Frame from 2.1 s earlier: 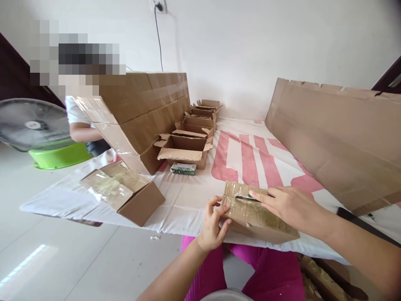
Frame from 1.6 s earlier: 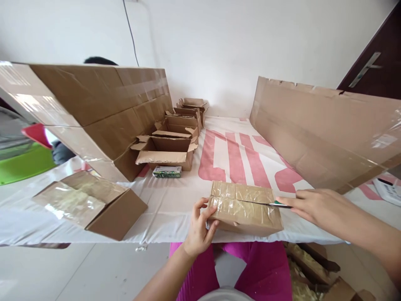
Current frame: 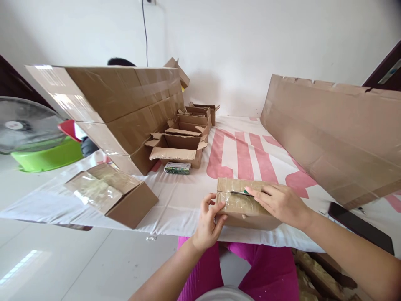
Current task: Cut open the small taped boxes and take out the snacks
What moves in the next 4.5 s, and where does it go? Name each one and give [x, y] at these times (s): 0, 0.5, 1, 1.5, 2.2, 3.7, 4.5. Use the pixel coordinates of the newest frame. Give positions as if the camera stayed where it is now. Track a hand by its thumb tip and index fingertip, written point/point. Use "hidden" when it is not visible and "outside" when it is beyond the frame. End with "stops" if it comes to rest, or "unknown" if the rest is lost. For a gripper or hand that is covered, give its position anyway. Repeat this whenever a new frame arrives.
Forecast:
small cardboard box: [249, 206] [256, 203] [257, 211] [251, 206] [261, 202] [217, 182] [206, 184]
green utility knife: [247, 192] [260, 167] hidden hidden hidden [301, 212] [301, 212]
pink wet wipes pack: hidden hidden [247, 200] [247, 200] [247, 200] [284, 183] [266, 206]
left hand: [223, 214]/[225, 203] [222, 214]/[229, 203] [225, 233]/[233, 228] [231, 234]/[239, 227] [240, 219]/[243, 203] [185, 203]/[184, 205] [180, 204]/[176, 191]
right hand: [259, 195]/[246, 189] [266, 170]/[260, 159] [288, 199]/[286, 195] [253, 223]/[244, 204] [268, 198]/[268, 176] [285, 189]/[295, 178] [270, 206]/[275, 193]

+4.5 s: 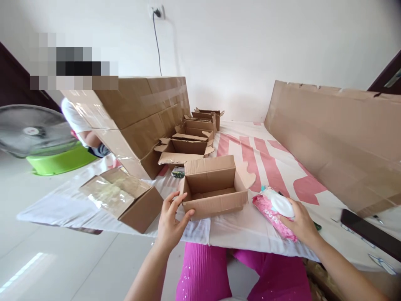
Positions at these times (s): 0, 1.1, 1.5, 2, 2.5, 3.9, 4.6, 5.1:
small cardboard box: [214, 189] [195, 176] [195, 176] [195, 176] [195, 176] [195, 178] [193, 177] [178, 171]
pink wet wipes pack: [276, 212] [275, 211] [276, 211] [269, 196] [253, 168] [253, 172] stops
left hand: [190, 209]/[186, 196] [235, 209]/[232, 200] [261, 199]/[261, 193] [256, 192]/[255, 186] [244, 169]/[241, 164] [203, 200]/[196, 197] [188, 198]/[169, 191] [195, 191]/[174, 184]
right hand: [280, 212]/[284, 199] [277, 214]/[281, 197] [291, 223]/[299, 213] [270, 207]/[286, 195] [259, 173]/[264, 166] [266, 173]/[265, 178] [216, 207]/[221, 182] [209, 203]/[209, 185]

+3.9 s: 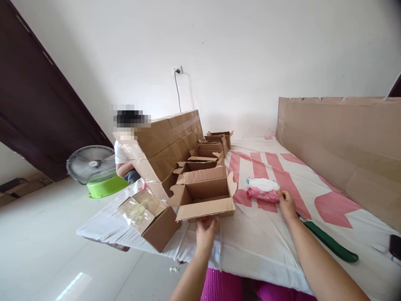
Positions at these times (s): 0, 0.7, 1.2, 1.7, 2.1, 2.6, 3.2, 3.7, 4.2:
small cardboard box: [204, 197] [202, 196] [189, 190] [196, 178] [198, 171] stops
pink wet wipes pack: [263, 190] [263, 190] [263, 190] [263, 190] [263, 190] [261, 188] [226, 205] [196, 192] [194, 189]
left hand: [214, 220]/[208, 217] [199, 217]/[183, 211] [206, 211]/[188, 204] [208, 196]/[190, 189] [211, 185]/[195, 178] [220, 195]/[216, 188] [236, 212]/[237, 193] [198, 198]/[206, 188] [198, 193]/[202, 182]
right hand: [278, 190]/[278, 195] [227, 227]/[230, 201] [220, 223]/[219, 204] [222, 221]/[219, 207] [222, 222]/[218, 211] [268, 182]/[274, 179] [237, 199]/[236, 192] [231, 207]/[229, 200] [231, 209]/[230, 203]

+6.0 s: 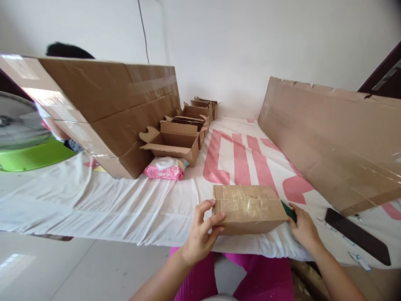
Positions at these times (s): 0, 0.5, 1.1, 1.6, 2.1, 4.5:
small cardboard box: [249, 210] [251, 211] [250, 212] [252, 214] [257, 217] [268, 233]
green utility knife: [288, 211] [250, 192] [248, 196] [264, 202] [275, 205] hidden
left hand: [218, 224]/[224, 215] [218, 223]/[222, 215] [216, 224]/[221, 217] [217, 225]/[223, 218] [224, 227]/[228, 219] [226, 249]/[238, 238]
right hand: [289, 213]/[288, 204] [260, 196]/[249, 187] [254, 198]/[240, 193] [271, 205]/[259, 198] [283, 208]/[268, 201] [304, 210]/[294, 203]

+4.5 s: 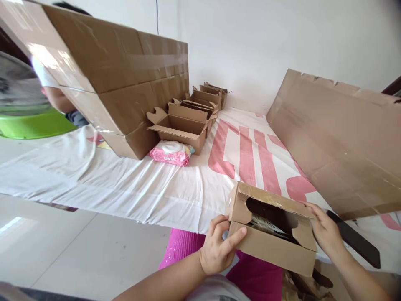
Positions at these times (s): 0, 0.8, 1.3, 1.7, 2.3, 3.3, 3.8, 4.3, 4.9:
small cardboard box: [272, 227] [270, 213] [270, 213] [270, 213] [271, 214] [268, 211] stops
small blue-white sticker: hidden [228, 200] [228, 200] [228, 201] [227, 198] [241, 258] [246, 261] [361, 273] [348, 263]
left hand: [230, 237]/[245, 228] [228, 237]/[246, 228] [229, 214]/[225, 196] [230, 212]/[227, 197] [231, 202]/[226, 197] [240, 257]/[230, 254] [245, 262]/[241, 261] [217, 224]/[217, 223] [221, 226]/[220, 225]
right hand: [310, 209]/[299, 201] [315, 202]/[313, 192] [304, 209]/[292, 198] [302, 210]/[292, 199] [302, 210]/[292, 198] [247, 274]/[245, 262] [246, 263]/[247, 270] [366, 259]/[360, 269] [348, 258]/[346, 259]

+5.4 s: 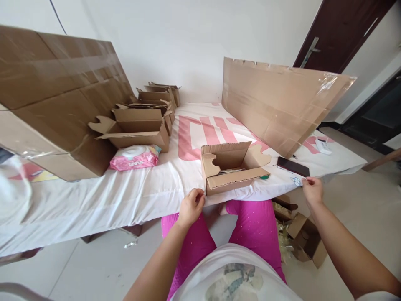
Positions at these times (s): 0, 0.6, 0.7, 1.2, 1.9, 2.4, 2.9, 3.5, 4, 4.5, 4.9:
small cardboard box: [232, 167] [233, 167] [234, 166] [232, 161] [215, 163] [215, 163] [227, 167] [228, 168] [219, 161] [190, 156] [185, 154]
bunch of snack packets: [231, 171] [231, 171] [231, 171] [231, 171] [231, 171] [231, 171] [231, 171] [223, 170] [267, 135] [246, 170] [230, 174]
left hand: [204, 196]/[204, 196] [201, 194]/[201, 195] [194, 188]/[195, 191] [230, 167]/[228, 156] [191, 173]/[192, 151] [197, 189]/[189, 146] [206, 189]/[204, 155] [207, 196]/[199, 151] [201, 181]/[186, 146] [153, 146]/[158, 146] [146, 148]/[168, 149]

